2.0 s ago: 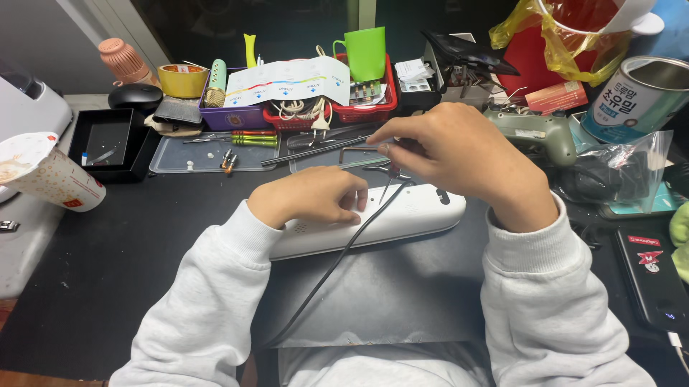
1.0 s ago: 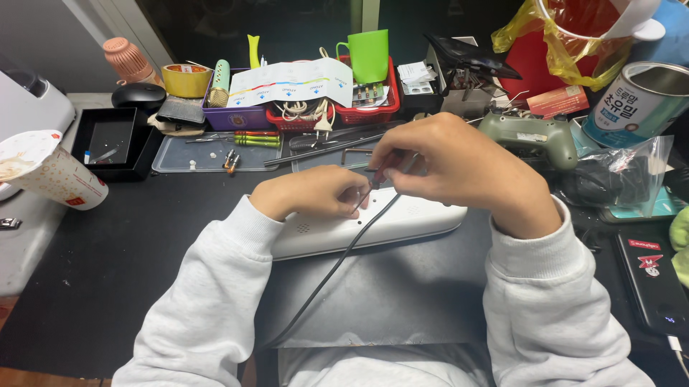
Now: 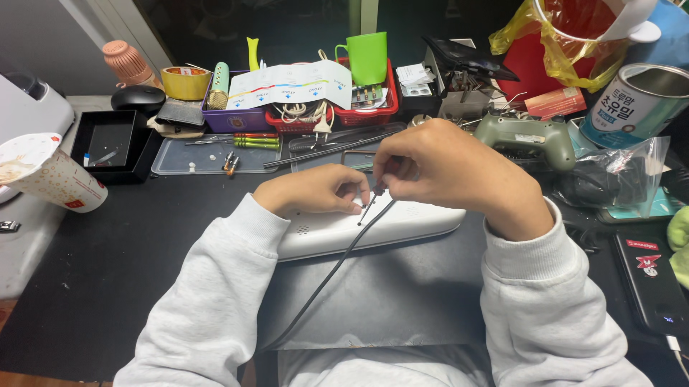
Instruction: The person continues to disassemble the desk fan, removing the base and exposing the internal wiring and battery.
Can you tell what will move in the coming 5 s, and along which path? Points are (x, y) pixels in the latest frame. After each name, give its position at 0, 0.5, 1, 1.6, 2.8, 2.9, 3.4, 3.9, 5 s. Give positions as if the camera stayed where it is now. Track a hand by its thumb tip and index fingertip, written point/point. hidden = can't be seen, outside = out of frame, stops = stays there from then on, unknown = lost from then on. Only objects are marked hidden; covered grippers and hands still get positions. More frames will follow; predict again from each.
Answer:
small red-handled screwdriver: (379, 189) (378, 190) (380, 190) (380, 191) (372, 193) (366, 194) (359, 201) (349, 195) (364, 191)
left hand: (362, 212)/(364, 208) (362, 212)/(364, 209) (362, 213)/(364, 208) (361, 212)/(364, 208) (362, 213)/(363, 208) (360, 212)/(363, 205) (372, 213)/(370, 198) (370, 212)/(368, 193) (360, 208)/(359, 204)
right hand: (400, 179)/(384, 186) (398, 180)/(382, 186) (400, 178)/(383, 187) (398, 181)/(383, 188) (388, 180)/(375, 188) (372, 181)/(362, 178) (359, 191)/(329, 198) (332, 186)/(318, 174) (360, 196)/(361, 157)

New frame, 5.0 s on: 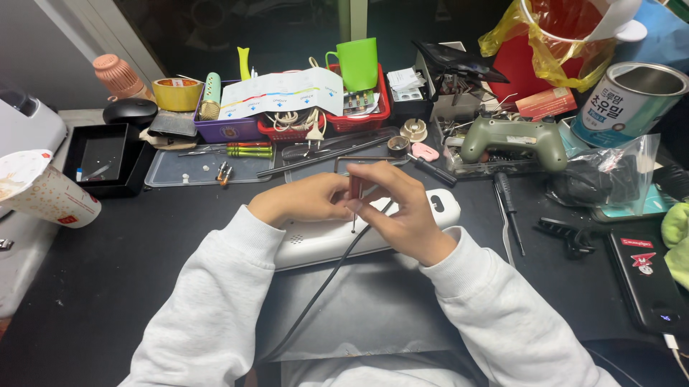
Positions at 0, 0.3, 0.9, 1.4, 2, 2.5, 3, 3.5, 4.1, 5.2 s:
right hand: (351, 203)/(350, 165) (362, 196)/(357, 162) (363, 196)/(353, 167) (365, 194)/(357, 162) (365, 194)/(357, 160) (363, 195)/(362, 156) (362, 194)/(365, 157) (363, 196)/(366, 155) (363, 195)/(360, 160) (366, 200)/(359, 166)

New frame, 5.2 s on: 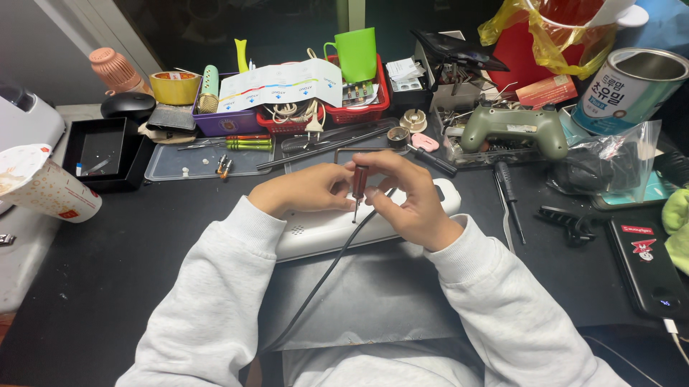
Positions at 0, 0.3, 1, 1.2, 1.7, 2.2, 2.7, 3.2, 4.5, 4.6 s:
right hand: (366, 189)/(358, 155) (364, 191)/(357, 156) (358, 194)/(362, 157) (360, 192)/(360, 158) (354, 198)/(364, 161) (360, 195)/(365, 164) stops

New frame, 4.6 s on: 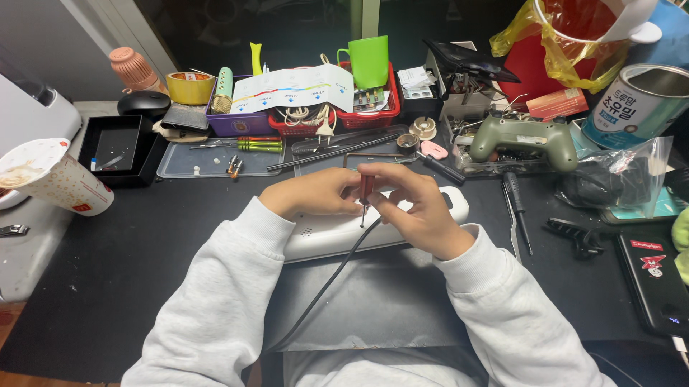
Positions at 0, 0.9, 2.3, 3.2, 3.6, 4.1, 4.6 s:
left hand: (364, 210)/(365, 204) (363, 211)/(368, 202) (366, 210)/(368, 202) (298, 166)/(303, 162) (307, 175)/(318, 167) stops
right hand: (371, 196)/(361, 163) (372, 195)/(372, 161) (367, 200)/(373, 168) (370, 198)/(382, 166) (376, 194)/(378, 167) stops

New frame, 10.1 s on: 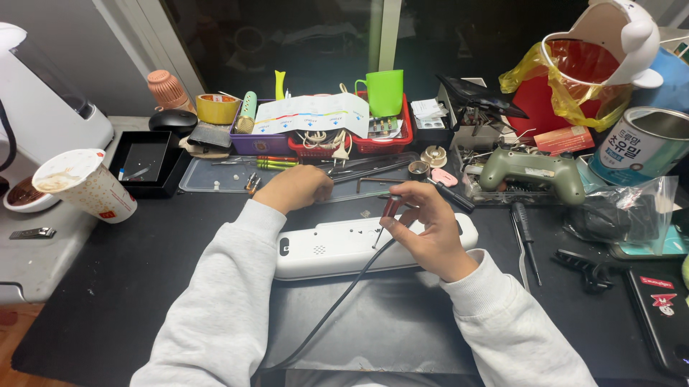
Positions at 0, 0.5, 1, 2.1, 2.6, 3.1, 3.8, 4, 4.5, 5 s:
small red-handled screwdriver: (389, 215) (387, 215) (387, 217) (389, 216) (392, 217) (387, 221) (385, 222) (388, 221) (451, 175) (420, 208)
left hand: (316, 196)/(328, 193) (317, 190)/(327, 189) (320, 190)/(326, 190) (325, 187)/(324, 183) (364, 196)/(357, 195) (382, 217)/(377, 209) (374, 217)/(373, 209) (373, 216)/(373, 211) (373, 200)/(372, 192) (394, 205)/(396, 201)
right hand: (384, 220)/(392, 189) (384, 220)/(392, 190) (383, 222)/(391, 190) (380, 221)/(396, 190) (380, 221)/(396, 188) (379, 228)/(387, 198) (378, 229)/(387, 198) (379, 230)/(391, 197) (442, 176)/(469, 148) (394, 205)/(399, 195)

